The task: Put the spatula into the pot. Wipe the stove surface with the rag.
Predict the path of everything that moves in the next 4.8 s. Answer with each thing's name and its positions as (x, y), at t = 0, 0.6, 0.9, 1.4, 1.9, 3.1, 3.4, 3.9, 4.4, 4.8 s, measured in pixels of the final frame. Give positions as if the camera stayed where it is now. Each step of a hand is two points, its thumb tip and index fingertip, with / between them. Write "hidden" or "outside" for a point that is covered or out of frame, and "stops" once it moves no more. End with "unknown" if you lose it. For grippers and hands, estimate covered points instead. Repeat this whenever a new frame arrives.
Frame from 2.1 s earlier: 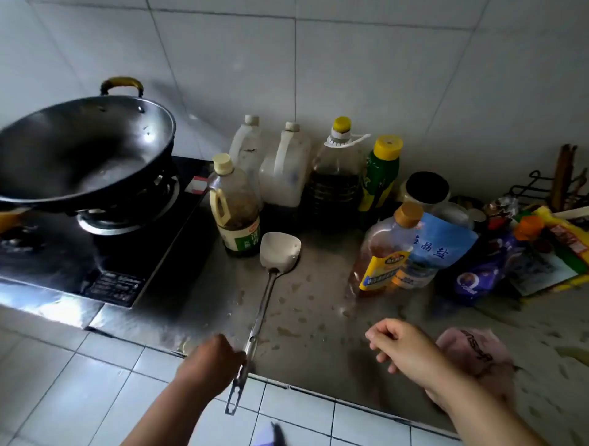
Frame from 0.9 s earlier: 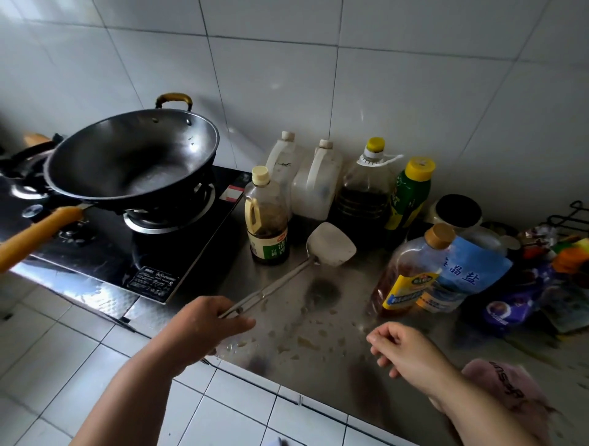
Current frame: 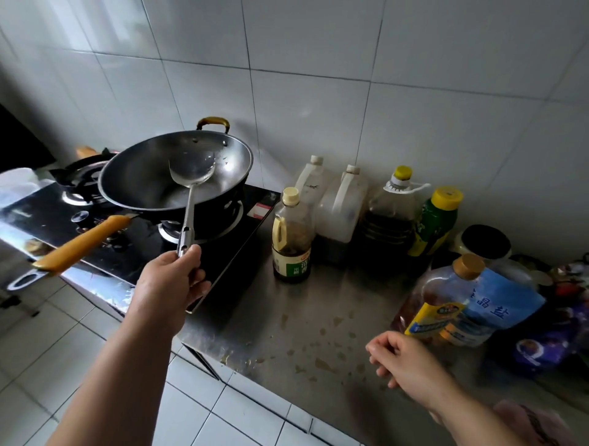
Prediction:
metal spatula: (190, 202) (200, 196) stops
pink rag: (536, 425) (536, 425) (536, 425) (536, 425) outside (503, 397) (427, 353) (358, 294) (339, 265) (332, 272)
left hand: (200, 244)/(200, 257) (198, 192)/(212, 205) (196, 188)/(234, 201) (321, 275)/(329, 276) (397, 343)/(405, 349) (435, 357)/(440, 362) (368, 309)/(376, 314) (305, 256)/(312, 259) (312, 264)/(315, 256) (293, 267)/(297, 267)
right hand: (371, 348)/(368, 358) (383, 356)/(380, 365) (392, 358)/(389, 366) (431, 375)/(429, 384) (509, 442)/(530, 416) (488, 404)/(484, 354) (432, 389)/(434, 379) (380, 292)/(388, 287) (350, 274)/(378, 257) (335, 279)/(355, 263)

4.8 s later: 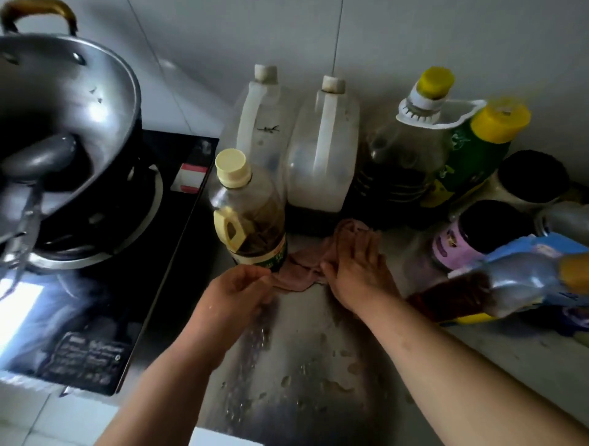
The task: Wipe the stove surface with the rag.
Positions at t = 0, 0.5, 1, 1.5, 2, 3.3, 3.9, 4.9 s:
pink rag: (322, 257) (339, 286) (319, 315) (317, 284) (268, 314) (305, 302) (342, 296) (323, 316)
soy sauce bottle with cream cap and handle: (248, 216) (248, 216) (256, 220) (206, 248) (188, 276) (217, 273) (251, 260) (223, 249)
left hand: (266, 277)/(273, 276) (265, 258)/(238, 254) (268, 232)/(247, 237) (212, 264)/(191, 269) (196, 300)/(175, 294) (216, 294)/(205, 279) (249, 280)/(238, 256) (220, 266)/(211, 253)
right hand: (326, 259)/(348, 229) (354, 288)/(363, 258) (323, 309)/(316, 272) (333, 259)/(346, 230) (252, 282)/(253, 240) (284, 283)/(301, 243) (351, 264)/(371, 234) (296, 312)/(299, 269)

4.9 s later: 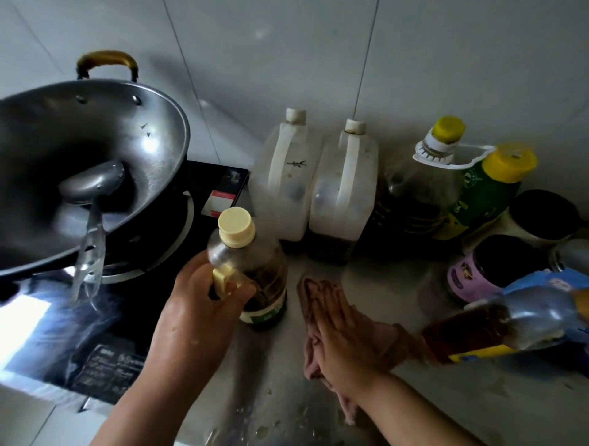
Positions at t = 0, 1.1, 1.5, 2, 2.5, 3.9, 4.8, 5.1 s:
pink rag: (342, 340) (336, 353) (374, 374) (391, 389) (408, 385) (408, 385) (404, 360) (407, 335)
soy sauce bottle with cream cap and handle: (249, 271) (246, 291) (267, 260) (269, 250) stops
amber bottle with orange-brown cap and yellow label: (511, 324) (511, 324) (511, 324) (511, 324) (514, 318) (337, 250) (328, 249) (328, 249)
left hand: (249, 286)/(242, 273) (243, 299)/(228, 302) (268, 267)/(254, 266) (278, 269)/(259, 252) (281, 295)/(259, 260) (290, 313)/(276, 275) (314, 332)/(302, 307) (312, 346)/(304, 322)
right hand: (313, 338)/(316, 295) (308, 331)/(293, 298) (368, 339)/(357, 312) (392, 358)/(395, 335) (441, 338)/(497, 352) (304, 291)/(333, 251) (413, 325)/(414, 291) (392, 298)/(426, 263)

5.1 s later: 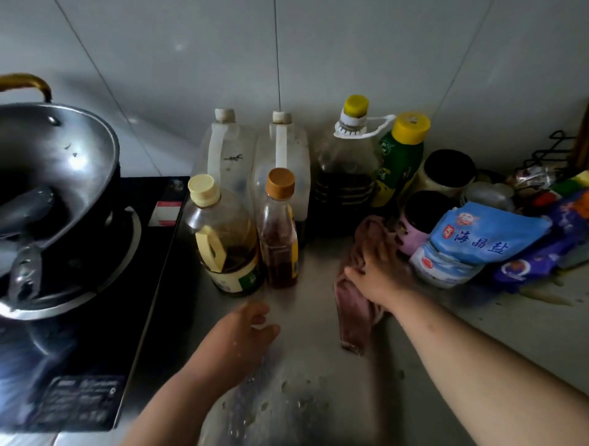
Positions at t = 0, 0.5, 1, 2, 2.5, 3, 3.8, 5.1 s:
pink rag: (361, 290) (391, 322) (528, 327) (564, 341) stops
blue salt bag: (469, 244) (469, 244) (469, 244) (455, 254) (447, 262) (419, 281) (308, 325) (397, 288)
purple spout pouch with orange cap: (543, 248) (543, 248) (543, 248) (546, 239) (557, 257) (564, 280) (326, 255) (332, 254)
left hand: (280, 321)/(270, 303) (353, 307)/(342, 286) (470, 266)/(425, 218) (453, 244)/(440, 263) (447, 253)/(428, 274) (413, 271)/(398, 290) (292, 325)/(293, 351) (384, 271)/(380, 284)
right hand: (347, 267)/(370, 229) (375, 338)/(353, 315) (504, 334)/(477, 312) (545, 253)/(555, 246) (550, 270)/(561, 243) (561, 272)/(581, 298) (320, 264)/(333, 248) (397, 277)/(395, 282)

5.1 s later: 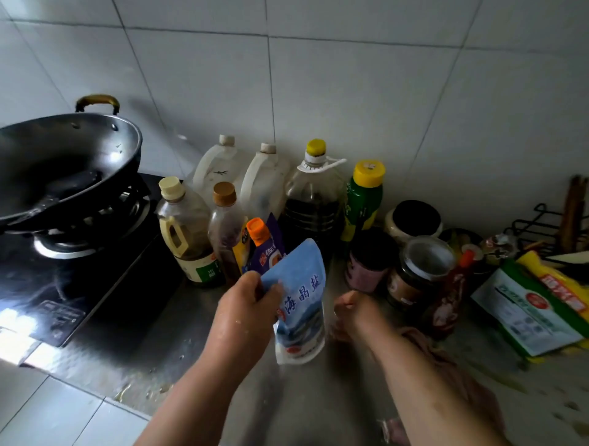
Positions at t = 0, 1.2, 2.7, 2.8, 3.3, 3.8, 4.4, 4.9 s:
blue salt bag: (297, 302) (305, 255) stops
green and white seasoning packet: (528, 311) (528, 311) (366, 309) (368, 310) (374, 311) (370, 309) (361, 312) (355, 307)
yellow seasoning packet bunched with a white one: (560, 285) (560, 285) (470, 338) (467, 342) (447, 344) (436, 350) (463, 323) (499, 321)
left hand: (280, 280)/(276, 290) (339, 276)/(343, 269) (387, 313)/(390, 309) (390, 314)/(392, 311) (400, 315)/(409, 322) (397, 311)/(396, 308) (376, 311)/(378, 309) (370, 307)/(368, 307)
right hand: (335, 306)/(330, 310) (412, 314)/(408, 305) (479, 330)/(510, 311) (494, 342)/(520, 325) (448, 338)/(459, 335) (420, 393)/(460, 320) (485, 342)/(485, 339) (531, 317)/(551, 346)

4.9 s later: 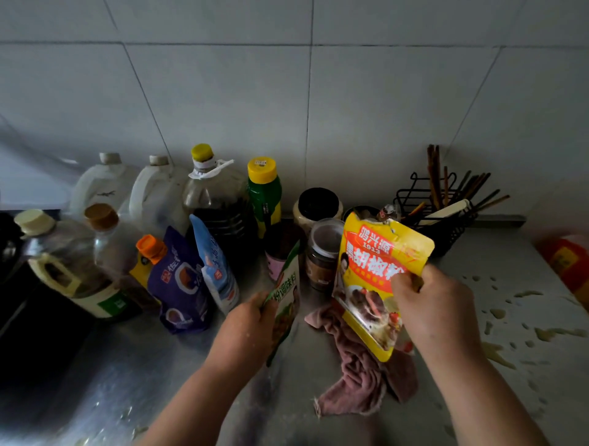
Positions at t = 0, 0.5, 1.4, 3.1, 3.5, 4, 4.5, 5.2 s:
pink rag: (361, 372) (361, 372) (361, 372) (361, 372) (361, 372) (316, 355) (276, 346) (103, 429)
green and white seasoning packet: (283, 299) (243, 293) (273, 287) (230, 273) (232, 284) stops
yellow seasoning packet bunched with a white one: (377, 280) (310, 281) (298, 295) (239, 260) (245, 265) stops
left hand: (274, 297)/(277, 297) (232, 294)/(240, 299) (291, 321)/(287, 286) (234, 286)/(237, 300) (237, 316)/(237, 326) (239, 337)/(245, 338) (202, 365)/(207, 369) outside
right hand: (400, 271)/(413, 291) (331, 278)/(335, 293) (298, 315)/(302, 300) (247, 292)/(251, 277) (288, 308)/(284, 290) (330, 313)/(316, 304) (292, 329)/(295, 302) (164, 399)/(186, 375)

